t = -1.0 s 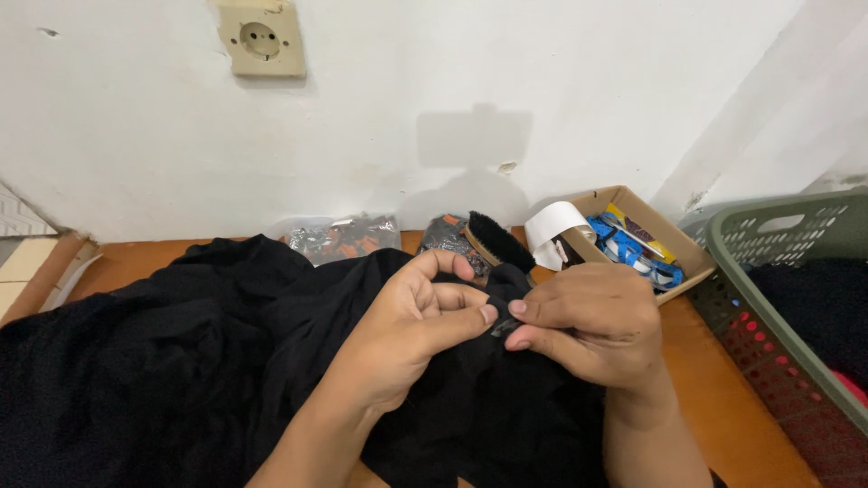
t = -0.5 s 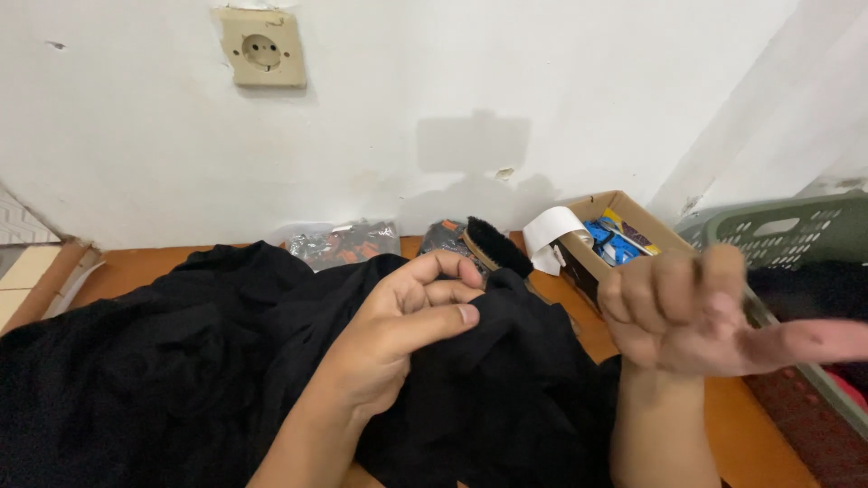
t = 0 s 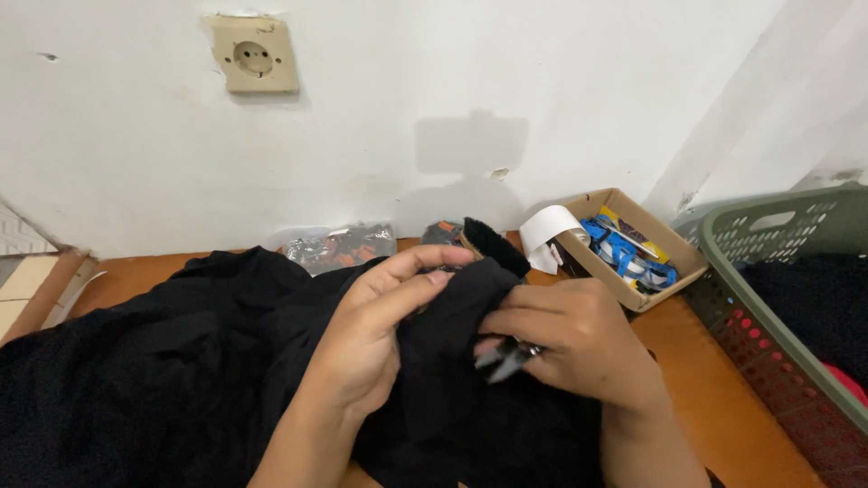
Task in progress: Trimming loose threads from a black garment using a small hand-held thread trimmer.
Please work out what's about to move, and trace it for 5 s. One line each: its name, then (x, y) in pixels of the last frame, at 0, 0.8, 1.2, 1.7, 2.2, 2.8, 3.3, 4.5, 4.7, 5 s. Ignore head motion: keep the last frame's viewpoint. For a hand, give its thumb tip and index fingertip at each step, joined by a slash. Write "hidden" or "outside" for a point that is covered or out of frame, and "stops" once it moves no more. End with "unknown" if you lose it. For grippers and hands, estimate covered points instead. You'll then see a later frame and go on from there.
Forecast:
black garment: (468, 380) (472, 371) (469, 368) (466, 364) (486, 361) (468, 362) (460, 397) (468, 421) (451, 419) (438, 416)
small metal thread trimmer: (509, 357) (568, 311) (617, 273) hidden hidden (576, 336) (679, 363) (679, 290) (679, 282) outside
left hand: (444, 277)/(468, 260) (412, 276)/(441, 233) (413, 268)/(426, 224) (421, 269)/(451, 235) (429, 306)/(426, 250) (382, 290)/(373, 244) (184, 363)/(210, 304) outside outside outside
right hand: (474, 343)/(486, 335) (518, 359)/(519, 292) (575, 273)/(571, 266) (493, 280)/(456, 242) (576, 268)/(573, 264) (538, 362)/(567, 346) (659, 341)/(645, 328) (765, 298)/(783, 292) (632, 296)/(660, 255) outside

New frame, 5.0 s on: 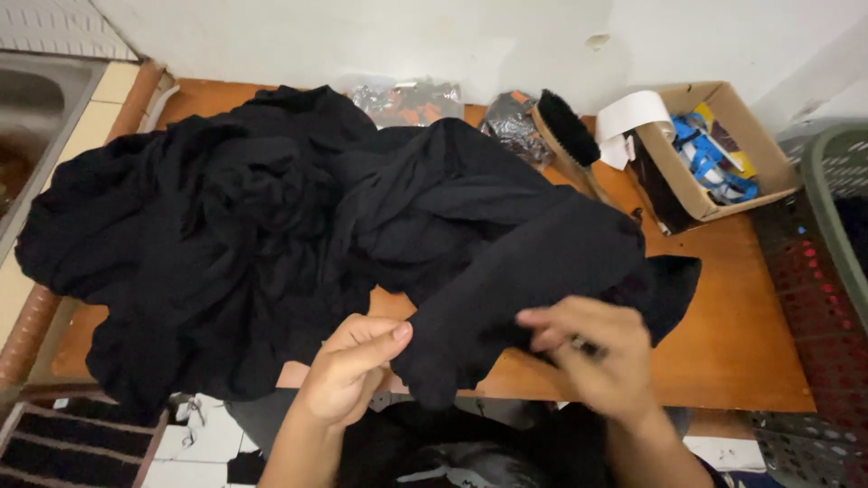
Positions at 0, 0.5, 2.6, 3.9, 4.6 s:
black garment: (502, 258) (504, 260) (484, 330) (518, 311) (505, 328)
small metal thread trimmer: (587, 348) (502, 424) (743, 337) hidden (717, 323)
left hand: (411, 330)/(436, 371) (410, 339)/(415, 358) (153, 474)/(195, 445) (219, 148)/(179, 104) (420, 353)/(390, 318)
right hand: (547, 327)/(528, 324) (465, 383)/(459, 377) (721, 335)/(744, 346) outside (706, 417)/(692, 428)

